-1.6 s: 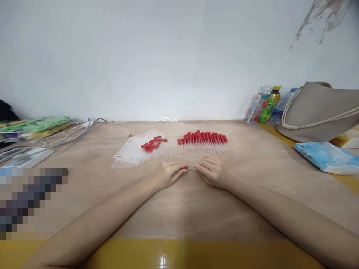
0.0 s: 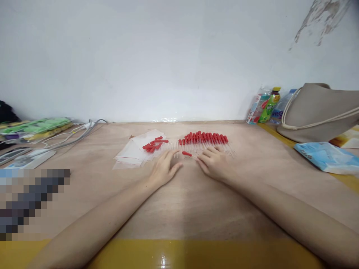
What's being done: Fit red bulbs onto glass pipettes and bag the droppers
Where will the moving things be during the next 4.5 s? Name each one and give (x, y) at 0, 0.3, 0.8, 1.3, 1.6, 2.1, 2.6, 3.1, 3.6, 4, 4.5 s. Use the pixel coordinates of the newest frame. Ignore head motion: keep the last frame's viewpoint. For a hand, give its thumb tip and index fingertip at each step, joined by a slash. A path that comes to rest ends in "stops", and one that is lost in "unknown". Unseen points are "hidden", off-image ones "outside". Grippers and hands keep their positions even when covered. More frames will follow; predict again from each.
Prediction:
red rubber bulb: (187, 154) (187, 142) hidden hidden hidden hidden hidden hidden hidden hidden hidden
red rubber bulb: hidden hidden hidden hidden (154, 146) (186, 170) (183, 163) (185, 163) (186, 165) (185, 165) (185, 167)
clear glass pipette: hidden hidden hidden hidden (182, 143) (200, 155) (197, 163) (197, 162) (197, 164) (196, 165) (196, 167)
left hand: (181, 163)/(180, 152) (178, 165)/(177, 165) (169, 155)/(168, 155) (159, 148)/(158, 146) (162, 147)/(163, 145) (190, 174)/(191, 163) (185, 164)/(187, 162) (186, 166)/(190, 163) (186, 167)/(191, 164) (186, 168)/(191, 165) (186, 171)/(189, 166)
right hand: (197, 159)/(200, 161) (187, 142)/(190, 149) (178, 147)/(181, 149) (175, 149)/(177, 149) (181, 144)/(184, 145) (206, 156)/(200, 154) (202, 165)/(199, 165) (200, 165)/(194, 162) (204, 166)/(194, 165) (200, 169)/(193, 168) (199, 170)/(192, 168)

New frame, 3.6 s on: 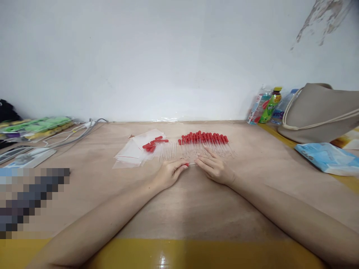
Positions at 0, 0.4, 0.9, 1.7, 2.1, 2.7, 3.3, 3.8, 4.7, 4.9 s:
red rubber bulb: (186, 164) (185, 165) (185, 167) (185, 165) (186, 169) (184, 162) (193, 135) hidden hidden hidden
red rubber bulb: hidden hidden hidden hidden hidden hidden hidden hidden (149, 145) (170, 149)
clear glass pipette: hidden hidden hidden hidden hidden hidden hidden hidden (182, 141) (195, 154)
left hand: (186, 167)/(191, 164) (186, 167)/(191, 165) (186, 171)/(189, 166) (185, 168)/(189, 163) (187, 171)/(191, 167) (184, 165)/(187, 157) (186, 176)/(187, 160) (176, 162)/(174, 154) (150, 144)/(151, 141) (168, 152)/(172, 146)
right hand: (204, 166)/(193, 165) (200, 169)/(193, 168) (199, 170)/(192, 168) (198, 168)/(192, 164) (197, 170)/(191, 168) (194, 164)/(195, 165) (192, 138)/(196, 135) (175, 148)/(178, 145) (183, 145)/(184, 145) (197, 158)/(192, 153)

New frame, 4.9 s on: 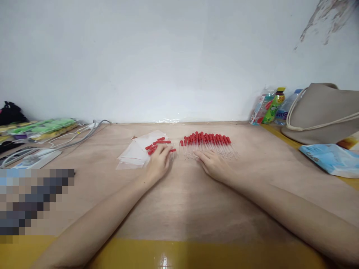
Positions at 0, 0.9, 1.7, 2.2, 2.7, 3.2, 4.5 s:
red rubber bulb: (172, 150) (188, 164) (188, 168) (190, 167) (189, 166) (189, 170) (188, 138)
clear glass pipette: (197, 155) (200, 164) (200, 166) (200, 166) (199, 166) (198, 170) hidden
left hand: (170, 153)/(174, 147) (189, 167)/(192, 162) (189, 170)/(193, 167) (190, 170)/(193, 166) (189, 169)/(193, 162) (191, 174)/(194, 171) (190, 189)/(195, 169)
right hand: (199, 159)/(194, 154) (207, 168)/(200, 165) (209, 169)/(200, 167) (206, 168)/(198, 165) (202, 169)/(196, 166) (199, 172)/(195, 173) (188, 140)/(192, 143)

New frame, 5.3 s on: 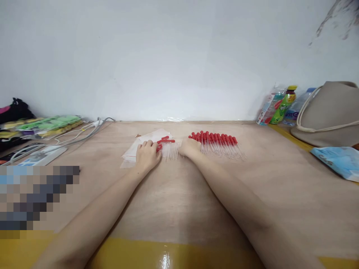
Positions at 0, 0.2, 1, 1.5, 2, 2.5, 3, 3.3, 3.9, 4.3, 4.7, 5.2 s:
red rubber bulb: (157, 149) (157, 148) (190, 171) (193, 167) (194, 167) (193, 170) (191, 167) (193, 170) (194, 171) (201, 150) (193, 138) (189, 137)
clear glass pipette: hidden (182, 145) (208, 169) (207, 166) (207, 167) (206, 168) (204, 167) (205, 170) (203, 171) (212, 157) hidden hidden
left hand: (159, 150)/(157, 148) (159, 151)/(157, 150) (190, 173)/(194, 166) (195, 169)/(197, 168) (195, 170)/(198, 169) (196, 172)/(197, 171) (196, 171)/(196, 168) (196, 172)/(197, 170) (197, 173)/(198, 170) (189, 169)/(191, 159) (191, 175)/(193, 163) (191, 177)/(192, 164)
right hand: (181, 150)/(183, 146) (181, 147)/(184, 146) (216, 171)/(208, 166) (217, 170)/(207, 166) (216, 171)/(204, 168) (213, 171)/(204, 168) (209, 170)/(203, 167) (207, 172)/(202, 171) (201, 170)/(202, 174) (210, 157)/(209, 160) (191, 140)/(192, 145) (187, 141)/(190, 141)

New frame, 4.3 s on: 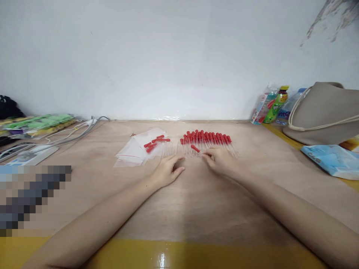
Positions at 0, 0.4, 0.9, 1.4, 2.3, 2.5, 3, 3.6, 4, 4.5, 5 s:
red rubber bulb: (195, 149) (188, 137) (184, 136) hidden hidden hidden hidden hidden hidden hidden hidden
red rubber bulb: hidden hidden hidden (151, 146) (184, 164) (185, 166) (187, 165) (186, 168) (185, 171) (187, 173) (195, 151)
clear glass pipette: hidden hidden hidden (175, 150) (200, 163) (201, 167) (199, 166) (198, 168) (199, 171) (197, 173) (207, 158)
left hand: (183, 168)/(185, 158) (185, 174)/(188, 162) (185, 176)/(187, 163) (152, 148)/(152, 145) (184, 165)/(185, 165) (188, 168)/(189, 167) (189, 168)/(193, 166) (191, 172)/(193, 168) (191, 173)/(192, 172) (193, 175)/(195, 173) (180, 164)/(180, 155)
right hand: (204, 156)/(203, 158) (186, 139)/(187, 144) (182, 140)/(185, 140) (175, 148)/(178, 146) (206, 166)/(200, 164) (205, 168)/(201, 167) (202, 169)/(196, 167) (201, 171)/(195, 169) (199, 172)/(197, 173) (195, 173)/(195, 175) (204, 157)/(200, 159)

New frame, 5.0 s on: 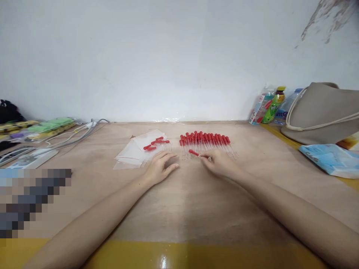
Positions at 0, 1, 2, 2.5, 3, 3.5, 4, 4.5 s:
red rubber bulb: (147, 147) (149, 148) (170, 149) (185, 167) (185, 164) (186, 170) (183, 170) (183, 171)
clear glass pipette: hidden (172, 152) (200, 157) (198, 164) (198, 166) (198, 169) (197, 170) (195, 171)
left hand: (179, 166)/(179, 156) (154, 147)/(154, 144) (168, 151)/(171, 150) (187, 169)/(189, 167) (187, 166)/(188, 166) (189, 172)/(190, 173) stops
right hand: (203, 158)/(199, 160) (173, 148)/(178, 149) (206, 163)/(200, 159) (203, 166)/(201, 166) (202, 168)/(199, 168) (204, 168)/(197, 170) (199, 171)/(196, 170) (195, 172)/(193, 174)

